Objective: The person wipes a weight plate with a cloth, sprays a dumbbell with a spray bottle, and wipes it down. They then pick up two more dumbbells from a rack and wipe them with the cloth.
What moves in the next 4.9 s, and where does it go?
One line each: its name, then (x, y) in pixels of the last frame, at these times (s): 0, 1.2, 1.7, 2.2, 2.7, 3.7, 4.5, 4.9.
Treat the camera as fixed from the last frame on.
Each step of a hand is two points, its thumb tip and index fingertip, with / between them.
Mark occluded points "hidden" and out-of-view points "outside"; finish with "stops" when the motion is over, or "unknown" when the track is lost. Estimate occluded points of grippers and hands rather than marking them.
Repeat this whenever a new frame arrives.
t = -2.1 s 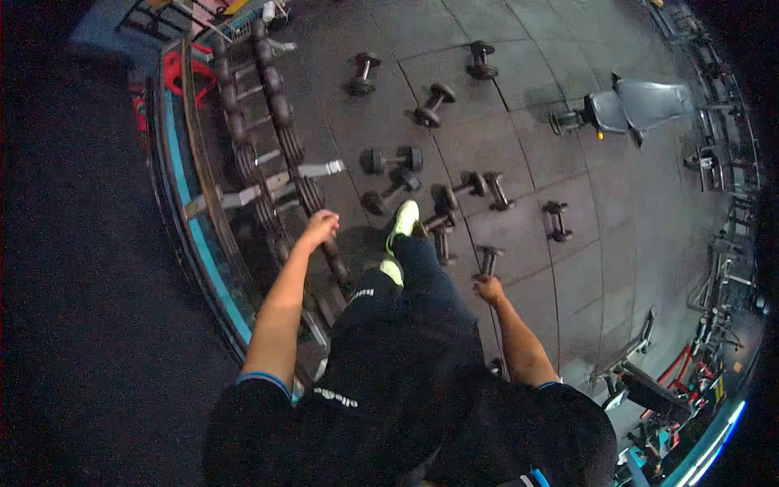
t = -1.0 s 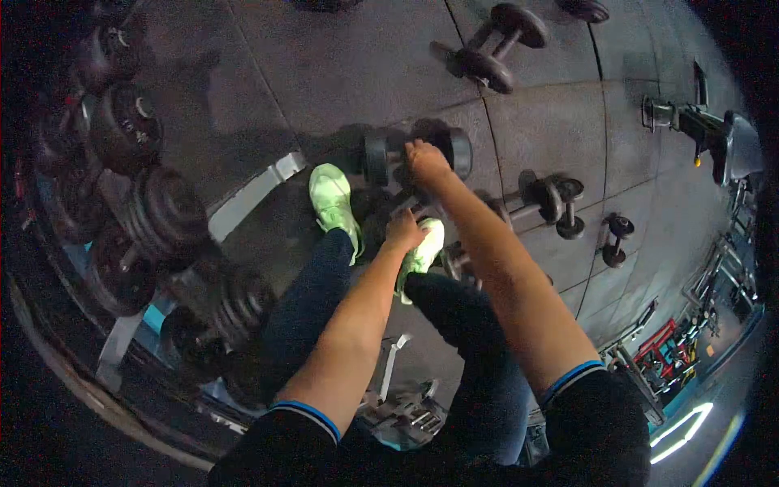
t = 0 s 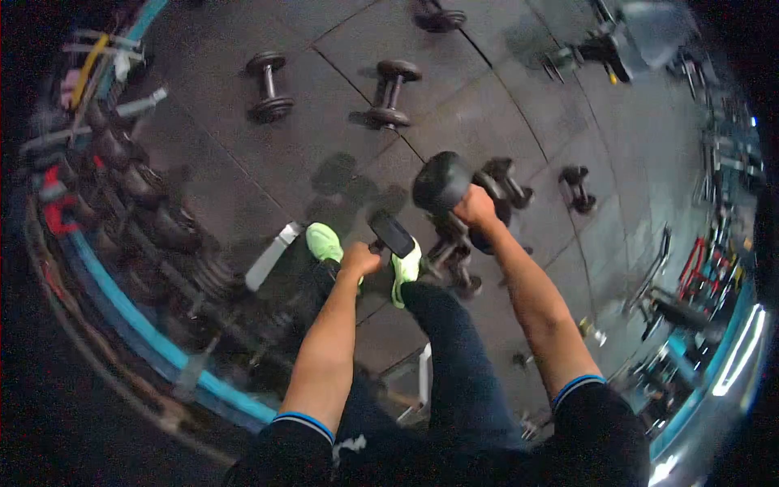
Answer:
black rubber dumbbell: (463, 202) (459, 469) (502, 461) (542, 430) (564, 426) (619, 389) (638, 363) (614, 370)
black rubber dumbbell: (366, 253) (529, 319) (641, 344) (647, 339) (640, 359) (613, 405) (587, 423) (570, 414)
left hand: (379, 255)/(366, 254) (526, 331)/(522, 335) (636, 346)/(633, 346) (643, 343)/(642, 341) (635, 362)/(637, 360) (611, 405)/(612, 403) (590, 422)/(590, 421) (575, 412)/(570, 412)
right hand: (454, 208)/(463, 201) (453, 459)/(448, 459) (503, 451)/(501, 450) (545, 422)/(541, 421) (568, 416)/(566, 414) (620, 385)/(620, 383) (634, 362)/(634, 361) (611, 367)/(611, 366)

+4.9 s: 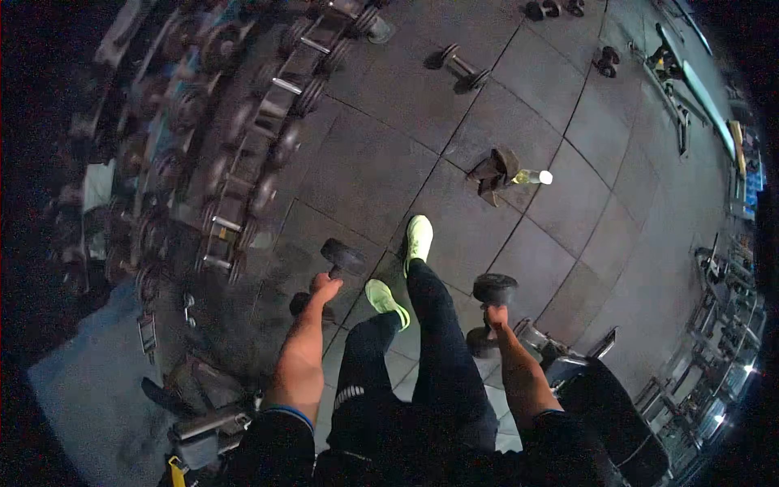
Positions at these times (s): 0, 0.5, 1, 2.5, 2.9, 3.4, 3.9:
black rubber dumbbell: (491, 312) (454, 198) (455, 185) (452, 189) (454, 185) (456, 188) (441, 186)
black rubber dumbbell: (326, 279) (368, 200) (372, 191) stops
left hand: (341, 280)/(330, 277) (379, 202)/(369, 198) (380, 189)/(372, 189) (383, 184)/(377, 185) stops
right hand: (488, 303)/(487, 306) (450, 201)/(455, 201) (450, 188)/(457, 190) (446, 186)/(452, 188) (447, 185)/(454, 187) (447, 186)/(454, 188) (432, 188)/(439, 181)

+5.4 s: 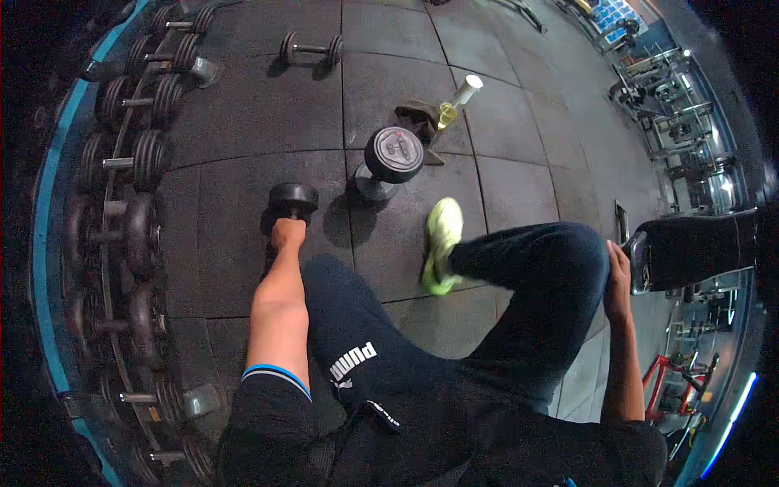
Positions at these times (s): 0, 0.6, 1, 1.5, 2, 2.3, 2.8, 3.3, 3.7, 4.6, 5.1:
black rubber dumbbell: (288, 224) (289, 228) (288, 227) (284, 222) (274, 212) (322, 200) stops
clear spray bottle with white top: (459, 101) (459, 101) (459, 101) (459, 101) (459, 101) (459, 101) (459, 101) (459, 101) (459, 101) (453, 99) (478, 93)
left hand: (296, 223)/(289, 226) (296, 225)/(289, 229) (297, 223)/(289, 228) (292, 221)/(285, 223) (283, 216)/(266, 209) (293, 209)/(284, 205) (407, 311)/(393, 334) (454, 318)/(451, 344) (500, 358)/(503, 386) (454, 245)/(445, 234) (460, 256)/(455, 247)
right hand: (603, 246)/(595, 247) (574, 287)/(581, 298) (585, 307)/(589, 310) (551, 281)/(556, 283) (475, 231)/(478, 233) (461, 217)/(461, 219) (436, 198)/(436, 200) (488, 223)/(503, 198) (488, 262)/(499, 229) (446, 89)/(468, 85) (487, 78)/(502, 80)

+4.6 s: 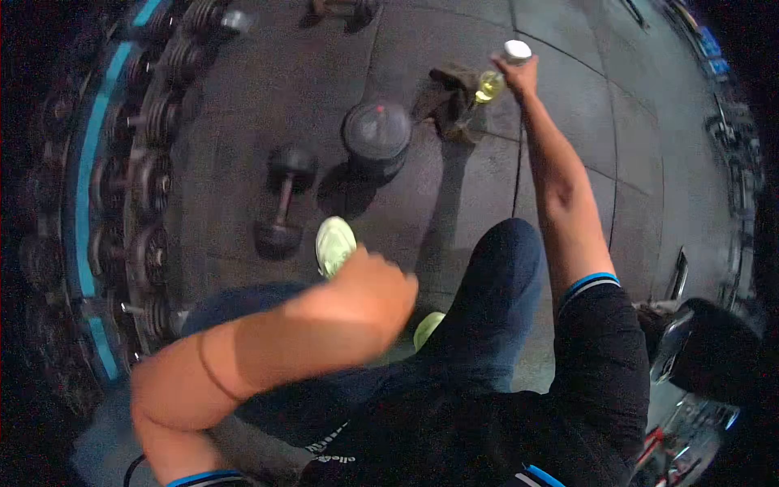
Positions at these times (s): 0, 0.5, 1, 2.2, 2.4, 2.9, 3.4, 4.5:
black rubber dumbbell: (285, 202) (285, 202) (293, 197) (212, 184) (214, 182) (216, 197) stops
clear spray bottle with white top: (502, 71) (527, 69) (521, 164) (472, 159) (459, 164) (446, 197) (459, 207) (420, 201)
left hand: (396, 310)/(392, 289) (411, 318)/(416, 300) (318, 208)/(305, 175) (215, 217)/(195, 193) (219, 212)/(197, 194) (276, 183)/(271, 127) (350, 185)/(330, 154) (362, 199)/(343, 190)
right hand: (491, 57)/(525, 55) (543, 49)/(567, 55) (565, 136)/(554, 121) (483, 136)/(488, 130) (465, 143)/(470, 135) (414, 155)/(422, 145) (424, 162)/(432, 146) (431, 163)/(447, 146)

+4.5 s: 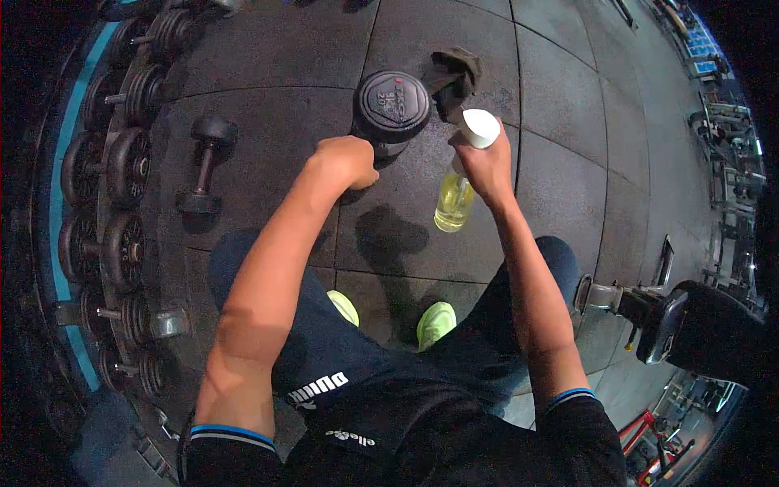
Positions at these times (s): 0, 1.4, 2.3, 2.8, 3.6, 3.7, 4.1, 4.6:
black rubber dumbbell: (389, 114) (389, 114) (389, 114) (389, 114) (389, 114) (389, 114) (389, 114) (368, 118)
clear spray bottle with white top: (465, 172) (515, 163) (541, 159) stops
dark olive cloth: (453, 79) (453, 79) (453, 79) (469, 71) (460, 189) (458, 194) (446, 161) (383, 89)
left hand: (375, 177)/(352, 168) (400, 217)/(379, 201) (379, 194)/(355, 180) (371, 195)/(347, 187) (433, 172)/(449, 145) (420, 183)/(436, 165) (378, 184)/(391, 174) (342, 87)/(347, 79)
right hand: (454, 139)/(469, 123) (520, 127)/(532, 124) (494, 145)/(509, 163) (493, 57)/(501, 52) (493, 197)/(491, 158) (504, 191)/(504, 156) (512, 98)/(524, 78) (355, 127)/(379, 76)

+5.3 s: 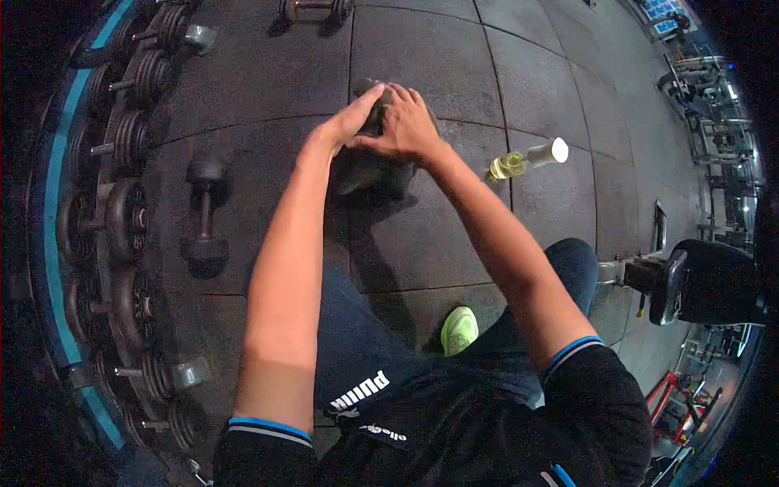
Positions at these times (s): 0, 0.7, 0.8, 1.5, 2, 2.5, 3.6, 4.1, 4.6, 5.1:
dark olive cloth: (383, 140) (383, 149) (380, 144) (395, 120) (391, 125) (389, 139) (396, 147) (407, 129) (428, 221) (398, 126)
left hand: (384, 87)/(381, 92) (397, 102)/(373, 122) (387, 99)/(368, 120) (376, 97)/(373, 100) (376, 98)/(364, 101) (375, 98)/(362, 104) (381, 120)/(384, 132) (367, 79)/(378, 92) (390, 103)/(381, 99) (388, 122)/(385, 125)
right hand: (357, 142)/(380, 94) (386, 113)/(412, 90) (384, 109)/(407, 90) (358, 169)/(397, 113) (387, 132)/(421, 102) (402, 101)/(417, 100) (384, 150)/(387, 91) (377, 174)/(362, 150) (456, 203)/(452, 200) (399, 138)/(414, 107)

